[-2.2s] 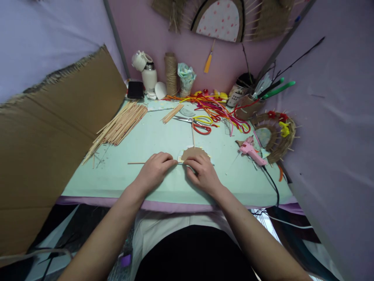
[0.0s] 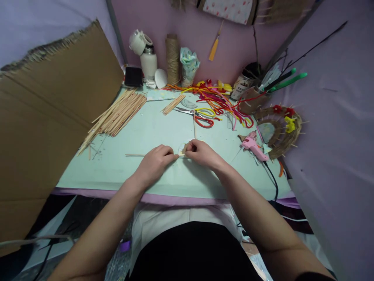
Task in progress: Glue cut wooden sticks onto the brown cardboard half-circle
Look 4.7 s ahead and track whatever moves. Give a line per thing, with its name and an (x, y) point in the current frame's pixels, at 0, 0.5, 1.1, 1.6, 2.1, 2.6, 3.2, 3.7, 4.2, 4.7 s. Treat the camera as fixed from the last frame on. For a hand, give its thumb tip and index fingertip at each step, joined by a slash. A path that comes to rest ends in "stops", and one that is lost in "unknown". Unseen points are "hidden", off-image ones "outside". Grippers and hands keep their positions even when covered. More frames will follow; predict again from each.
right hand: (188, 153)/(188, 153) (186, 154)/(189, 153) (186, 154)/(188, 153) (186, 154)/(188, 153) (188, 146)/(189, 148) (191, 146)/(191, 146) (213, 144)/(208, 146) (236, 146)/(230, 157) (221, 152)/(217, 151) (211, 158)/(202, 156)

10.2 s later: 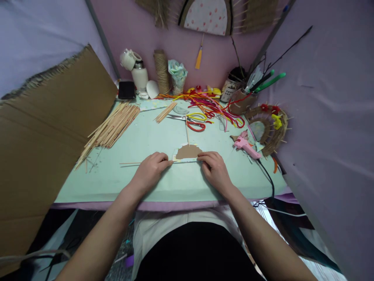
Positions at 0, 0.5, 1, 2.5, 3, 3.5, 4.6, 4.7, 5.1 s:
left hand: (169, 163)/(172, 163) (169, 163)/(171, 164) (169, 163)/(172, 163) (169, 163)/(171, 164) (169, 162)/(170, 165) (169, 163)/(171, 164) (169, 163)/(172, 164) (168, 163)/(172, 163) (161, 164)/(170, 154)

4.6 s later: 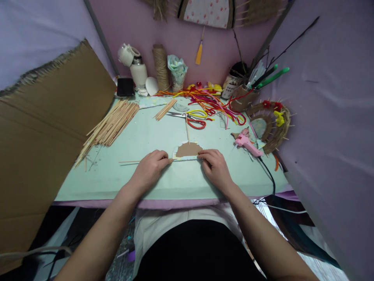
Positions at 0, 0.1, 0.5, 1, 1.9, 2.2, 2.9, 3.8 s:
pink hot glue gun: (245, 141) (245, 141) (245, 141) (245, 141) (245, 141) (245, 141) (244, 142) (242, 149)
cut wooden stick: hidden hidden hidden hidden hidden (165, 89) (211, 156) (226, 172)
left hand: (169, 161)/(172, 162) (168, 161)/(172, 161) (161, 162)/(170, 152) (166, 150)/(170, 141) unknown
right hand: (205, 160)/(196, 159) (205, 160)/(196, 159) (204, 159)/(197, 159) (209, 159)/(202, 159) (209, 162)/(202, 163) (221, 162)/(214, 161) (244, 148)/(248, 140) (245, 157)/(235, 161)

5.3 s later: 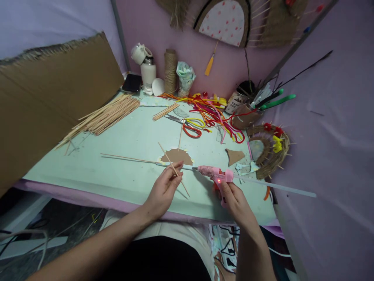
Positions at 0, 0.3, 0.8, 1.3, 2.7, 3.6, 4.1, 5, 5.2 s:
pink hot glue gun: (219, 176) (218, 176) (218, 175) (220, 176) (245, 169) (241, 167) stops
cut wooden stick: (174, 169) (177, 170) (177, 170) (178, 170) (177, 170) (194, 177) (203, 158) (196, 160) (195, 161)
left hand: (181, 176)/(184, 179) (182, 179)/(186, 179) (183, 179)/(187, 179) (182, 179)/(187, 179) (182, 178)/(185, 180) (189, 171)/(192, 169) (182, 168)/(190, 164) (162, 159)/(171, 153) (162, 159)/(169, 153)
right hand: (220, 180)/(216, 193) (221, 180)/(216, 192) (220, 180)/(217, 193) (221, 180)/(218, 195) (242, 174)/(238, 172) (218, 181)/(208, 176) (206, 159)/(199, 156) (197, 160)/(189, 158) (199, 162)/(188, 158)

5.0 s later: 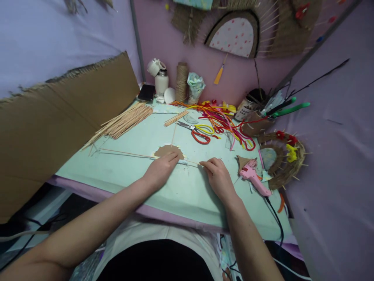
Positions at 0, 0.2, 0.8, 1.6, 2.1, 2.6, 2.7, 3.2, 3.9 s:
right hand: (206, 165)/(198, 163) (208, 167)/(196, 163) (207, 168)/(195, 163) (207, 168)/(195, 163) (204, 168)/(194, 160) (199, 167)/(188, 162) stops

